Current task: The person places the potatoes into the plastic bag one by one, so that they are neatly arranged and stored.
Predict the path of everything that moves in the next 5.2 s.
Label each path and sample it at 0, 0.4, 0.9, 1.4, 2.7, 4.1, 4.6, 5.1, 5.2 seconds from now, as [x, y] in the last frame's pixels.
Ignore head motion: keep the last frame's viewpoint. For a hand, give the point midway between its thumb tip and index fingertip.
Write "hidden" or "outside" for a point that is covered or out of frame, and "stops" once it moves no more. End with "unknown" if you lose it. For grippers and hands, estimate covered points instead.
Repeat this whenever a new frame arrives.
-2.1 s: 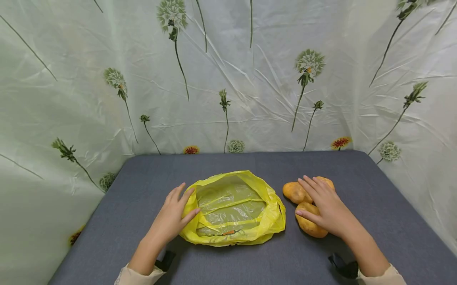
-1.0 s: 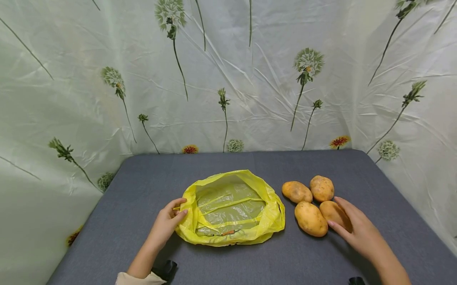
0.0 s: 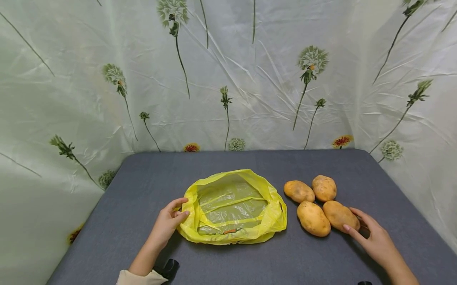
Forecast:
yellow-brown potato: [341, 216] [343, 212] [339, 203] [318, 189] [255, 183] [222, 191] stops
right hand: [346, 218] [350, 215] [345, 206] [323, 193] [258, 186] [221, 190] stops

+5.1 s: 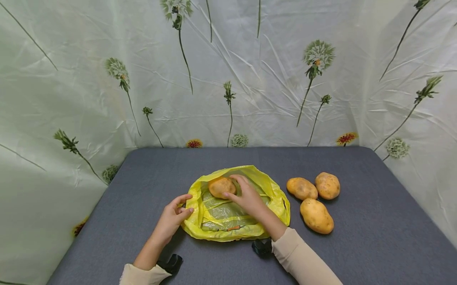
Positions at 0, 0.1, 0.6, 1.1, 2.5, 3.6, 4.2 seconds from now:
right hand: [224, 186] [225, 186] [236, 185] [258, 184] [315, 207] [321, 220] [320, 217]

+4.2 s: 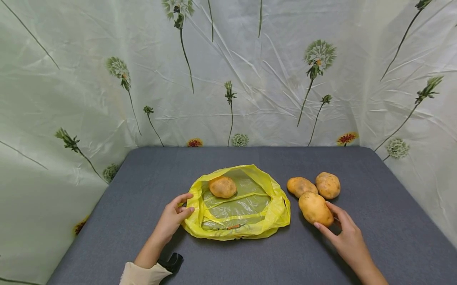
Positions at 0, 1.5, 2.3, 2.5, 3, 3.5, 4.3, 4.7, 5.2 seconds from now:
yellow-brown potato: [316, 209] [270, 183] [250, 180] [248, 180] [247, 180] [247, 183] stops
right hand: [321, 216] [273, 188] [251, 184] [249, 183] [246, 181] [247, 182] [253, 179] [266, 177] [295, 177]

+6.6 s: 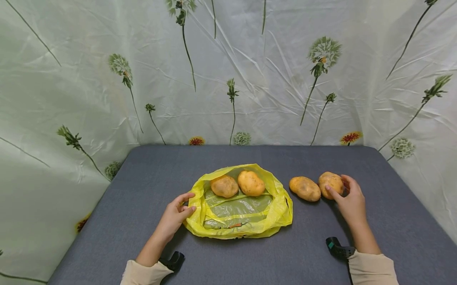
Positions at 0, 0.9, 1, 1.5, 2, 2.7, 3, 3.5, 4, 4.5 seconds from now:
yellow-brown potato: [331, 184] [333, 182] [333, 181] [326, 176] [310, 175] [280, 177] [264, 181] [241, 191] [225, 201] [218, 207]
right hand: [336, 182] [338, 180] [337, 179] [330, 176] [313, 176] [283, 179] [267, 182] [240, 193] [224, 201] [216, 207]

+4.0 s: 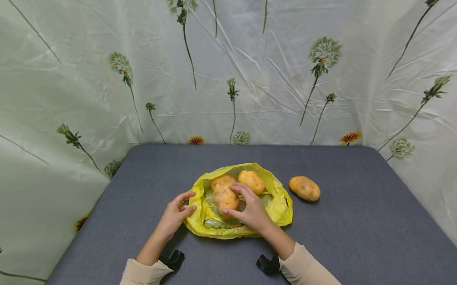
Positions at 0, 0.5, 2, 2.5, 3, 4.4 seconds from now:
yellow-brown potato: [226, 200] [219, 206] [217, 209] stops
right hand: [224, 200] [217, 206] [223, 197] [249, 189] [278, 183] [310, 182]

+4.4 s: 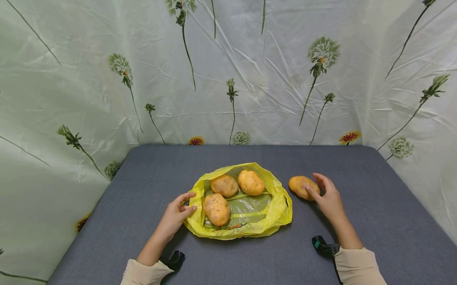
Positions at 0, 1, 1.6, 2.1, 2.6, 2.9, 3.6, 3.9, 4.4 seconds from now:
yellow-brown potato: [303, 188] [304, 187] [300, 183] [288, 184] [272, 190] [260, 194] [247, 204] stops
right hand: [309, 181] [308, 185] [305, 181] [291, 184] [274, 191] [262, 194] [246, 204] stops

